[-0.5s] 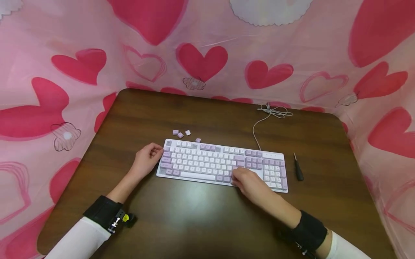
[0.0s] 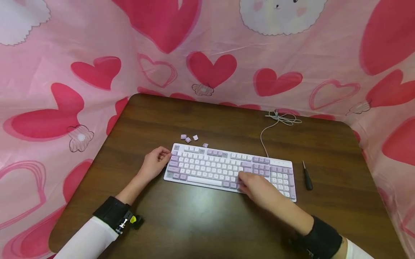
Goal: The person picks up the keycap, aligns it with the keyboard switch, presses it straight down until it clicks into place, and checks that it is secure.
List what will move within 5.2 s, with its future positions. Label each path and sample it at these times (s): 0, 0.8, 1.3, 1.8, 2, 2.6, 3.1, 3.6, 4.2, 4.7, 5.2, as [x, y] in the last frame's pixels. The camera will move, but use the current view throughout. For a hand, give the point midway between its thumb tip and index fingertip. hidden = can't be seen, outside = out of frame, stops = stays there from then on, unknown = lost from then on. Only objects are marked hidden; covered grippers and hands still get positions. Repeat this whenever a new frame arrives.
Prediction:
purple keycap: [205, 145] [205, 145] [205, 146] [207, 146] [210, 146] [224, 150] [224, 154] stops
right hand: [240, 189] [212, 150] [201, 147] [206, 149] [209, 149] [224, 152] [224, 156] stops

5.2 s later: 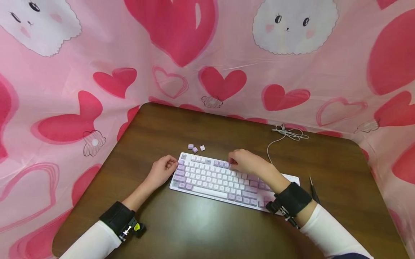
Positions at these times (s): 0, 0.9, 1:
right hand: [231, 167] [218, 155] [223, 155]

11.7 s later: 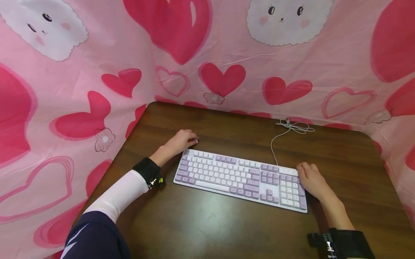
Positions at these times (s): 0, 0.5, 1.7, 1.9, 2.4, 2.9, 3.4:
purple keycap: [196, 140] [190, 146] [188, 153] stops
left hand: [197, 142] [190, 146] [187, 155] stops

